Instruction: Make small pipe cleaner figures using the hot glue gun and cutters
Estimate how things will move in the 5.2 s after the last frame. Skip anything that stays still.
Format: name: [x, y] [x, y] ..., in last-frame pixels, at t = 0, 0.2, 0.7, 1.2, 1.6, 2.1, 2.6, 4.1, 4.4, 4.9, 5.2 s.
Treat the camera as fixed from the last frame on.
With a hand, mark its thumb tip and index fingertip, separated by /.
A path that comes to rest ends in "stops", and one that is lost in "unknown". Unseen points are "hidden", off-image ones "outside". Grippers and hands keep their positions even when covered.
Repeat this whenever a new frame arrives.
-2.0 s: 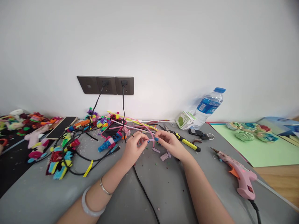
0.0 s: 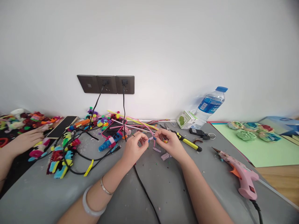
left hand: [145, 141]/[147, 142] [144, 141]/[146, 142] [144, 141]/[146, 142] [144, 141]/[145, 142] [144, 140]/[145, 142] [145, 138]/[147, 139] [146, 138]/[146, 139] [144, 139]/[141, 144] [144, 139]/[141, 145] [145, 138]/[145, 142] [147, 138]/[147, 141]

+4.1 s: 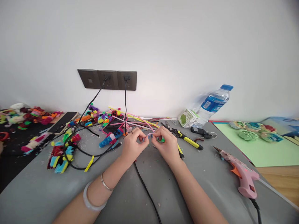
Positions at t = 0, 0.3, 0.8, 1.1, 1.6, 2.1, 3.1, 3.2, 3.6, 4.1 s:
left hand: [145, 136]/[142, 141] [145, 136]/[142, 141] [146, 135]/[146, 138] stops
right hand: [155, 134]/[156, 141] [154, 135]/[156, 141] [157, 131]/[154, 135] [157, 132]/[155, 135] [156, 136]/[155, 136] [156, 138]/[154, 137] [153, 136]/[151, 137] stops

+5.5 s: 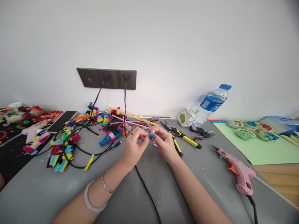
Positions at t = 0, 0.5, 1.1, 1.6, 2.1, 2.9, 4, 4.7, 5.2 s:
short pink pipe cleaner piece: [151, 133] [152, 133] [152, 135] [151, 132] [151, 132] [151, 133] [151, 133] [144, 127] [154, 147]
left hand: [148, 135]/[149, 138] [149, 136]/[150, 138] [150, 137]/[151, 139] [146, 133]/[148, 135] [147, 133]/[150, 133] [147, 133]/[150, 134] [146, 133]/[150, 134] [141, 129]/[144, 129] [140, 135]/[148, 133]
right hand: [151, 135]/[151, 134] [152, 135]/[151, 135] [153, 134]/[153, 136] [153, 133]/[153, 130] [154, 133]/[153, 133] [154, 133]/[154, 135] [155, 133]/[155, 136] [167, 127]/[164, 120] [170, 126]/[168, 119]

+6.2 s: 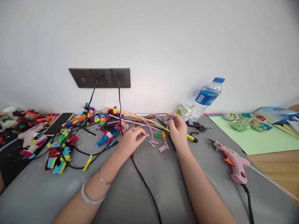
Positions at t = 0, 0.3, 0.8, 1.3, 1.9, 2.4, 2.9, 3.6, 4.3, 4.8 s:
pink hot glue gun: [234, 159] [234, 159] [234, 159] [234, 159] [234, 159] [234, 159] [234, 160] [236, 150] [174, 146] [174, 146]
wide pink pipe cleaner piece: [162, 148] [162, 148] [162, 148] [161, 148] [151, 137] [150, 134] stops
left hand: [145, 135]/[145, 137] [145, 136]/[149, 137] [145, 133]/[145, 133] [146, 139]/[148, 140] [151, 139]/[151, 137] [150, 137]/[147, 135] stops
right hand: [169, 120]/[167, 116] [166, 119]/[163, 119] [149, 133]/[149, 133] [161, 149]/[161, 147] [152, 138]/[155, 136] [170, 119]/[171, 121] [231, 168]/[243, 183] [216, 159]/[216, 162] [172, 156]/[164, 159] [171, 155]/[167, 161]

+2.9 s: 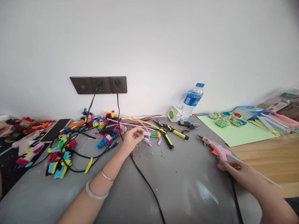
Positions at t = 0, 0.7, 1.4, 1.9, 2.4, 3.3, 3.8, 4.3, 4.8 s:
pink hot glue gun: [220, 151] [217, 141] [168, 142] [168, 142] [169, 141] [169, 140] [210, 140] [212, 146] [208, 145]
wide pink pipe cleaner piece: [147, 134] [147, 133] [146, 133] [146, 133] [146, 132] [145, 131] [142, 128] stops
left hand: [145, 136]/[144, 133] [145, 136]/[144, 134] [146, 135]/[145, 133] [146, 135]/[145, 133] [144, 135]/[144, 133] [142, 133]/[143, 131] [139, 131]/[139, 128] stops
right hand: [218, 159]/[229, 171] [204, 150]/[205, 153] [167, 150]/[161, 155] [167, 150]/[163, 157] [167, 150]/[165, 157] [166, 149]/[166, 158] [202, 143]/[195, 145] [208, 149]/[217, 163] [177, 141]/[179, 143]

